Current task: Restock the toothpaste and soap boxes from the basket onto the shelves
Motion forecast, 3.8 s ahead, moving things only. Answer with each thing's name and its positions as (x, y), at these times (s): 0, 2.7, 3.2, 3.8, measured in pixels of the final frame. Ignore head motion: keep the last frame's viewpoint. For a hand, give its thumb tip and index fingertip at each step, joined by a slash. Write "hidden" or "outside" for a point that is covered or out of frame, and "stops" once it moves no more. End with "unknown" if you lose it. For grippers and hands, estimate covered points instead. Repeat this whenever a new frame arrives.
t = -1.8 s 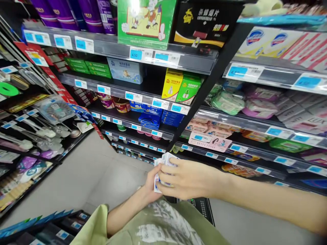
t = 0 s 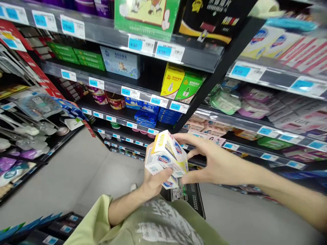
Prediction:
white and yellow soap box: (170, 180) (156, 174) (166, 169) (178, 171)
left hand: (170, 171)/(164, 146) (149, 161)/(165, 158) (159, 162)/(165, 154) (183, 187)/(173, 152)
right hand: (181, 175)/(169, 141) (245, 131)/(219, 120) (191, 186)/(180, 161) (179, 166)/(174, 153)

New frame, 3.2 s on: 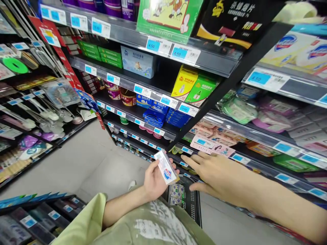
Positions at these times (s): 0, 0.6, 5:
white and yellow soap box: (167, 167) (177, 171) hidden
left hand: (161, 159)/(167, 152) (181, 187)/(175, 151) (229, 185)/(234, 186)
right hand: (189, 187)/(181, 162) (179, 165)/(176, 153) (198, 216)/(195, 217)

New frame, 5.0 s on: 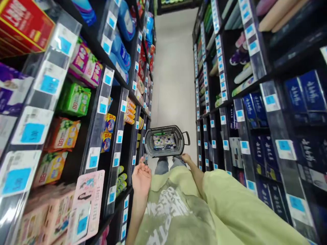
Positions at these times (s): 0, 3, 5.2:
left hand: (141, 164)/(140, 156) (164, 153)/(165, 152) unknown
right hand: (175, 153)/(176, 152) (169, 148)/(172, 147) unknown

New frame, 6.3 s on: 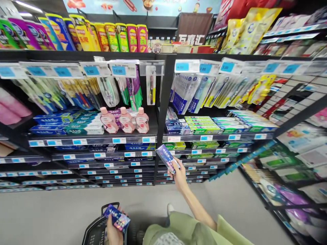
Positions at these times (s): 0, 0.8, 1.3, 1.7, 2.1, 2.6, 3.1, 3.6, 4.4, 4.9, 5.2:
dark blue toothpaste box: (168, 159) (218, 152) (222, 152) (232, 147) (226, 154) (226, 155) (226, 153) (230, 153) (221, 149) (206, 120) (184, 116)
dark blue toothpaste box: (117, 218) (174, 202) (174, 197) (180, 201) (182, 200) (186, 203) (185, 201) (189, 196) (189, 198) (186, 201) (184, 204)
left hand: (113, 212)/(120, 204) (168, 196)/(171, 191) (168, 191)/(172, 188) (179, 192)/(177, 194) (187, 191)/(180, 193) (190, 194)/(184, 196) (188, 193)/(182, 192) (187, 191)/(187, 180) (192, 193)/(184, 184) (189, 193)/(181, 188) (186, 196)/(177, 190)
right hand: (173, 161)/(172, 158) (220, 155)/(209, 154) (224, 156)/(213, 156) (225, 155)/(224, 155) (214, 162)/(220, 160) (214, 163)/(221, 161) (219, 164)/(216, 160) (224, 163)/(214, 162) (215, 161)/(206, 158) (202, 126)/(198, 117) (187, 119)/(184, 113)

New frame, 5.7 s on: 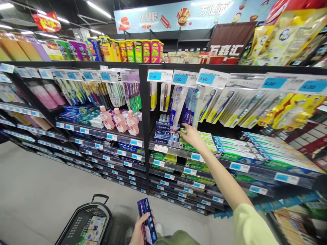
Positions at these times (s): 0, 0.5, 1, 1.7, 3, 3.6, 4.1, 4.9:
dark blue toothpaste box: (147, 220) (150, 196) (147, 194) (153, 181) (169, 129) (171, 129) (169, 127) (168, 128)
left hand: (150, 212)/(149, 207) (146, 193)/(145, 180) (146, 191)/(142, 180) (149, 188)/(148, 179) (153, 203)/(158, 198) (151, 202)/(155, 200) (152, 200)/(155, 198) (147, 203)/(151, 201)
right hand: (179, 131)/(181, 124) (162, 196)/(160, 182) (162, 202)/(151, 188) (159, 185)/(157, 175) (173, 136)/(175, 129) (175, 138)/(182, 125) (171, 134)/(175, 122) (172, 135)/(173, 128)

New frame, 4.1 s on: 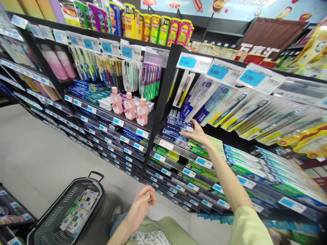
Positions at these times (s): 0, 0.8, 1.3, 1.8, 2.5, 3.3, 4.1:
dark blue toothpaste box: (180, 124) (179, 125) (172, 117) (164, 118) (153, 120) hidden hidden
left hand: (150, 193)/(154, 192) (145, 194)/(149, 194) (143, 194)/(146, 193) (135, 191)/(139, 190) (133, 192)/(137, 190) (137, 194)/(141, 193) (131, 200)/(135, 198)
right hand: (181, 132)/(187, 120) (182, 133)/(183, 125) (172, 123)/(177, 122) unknown

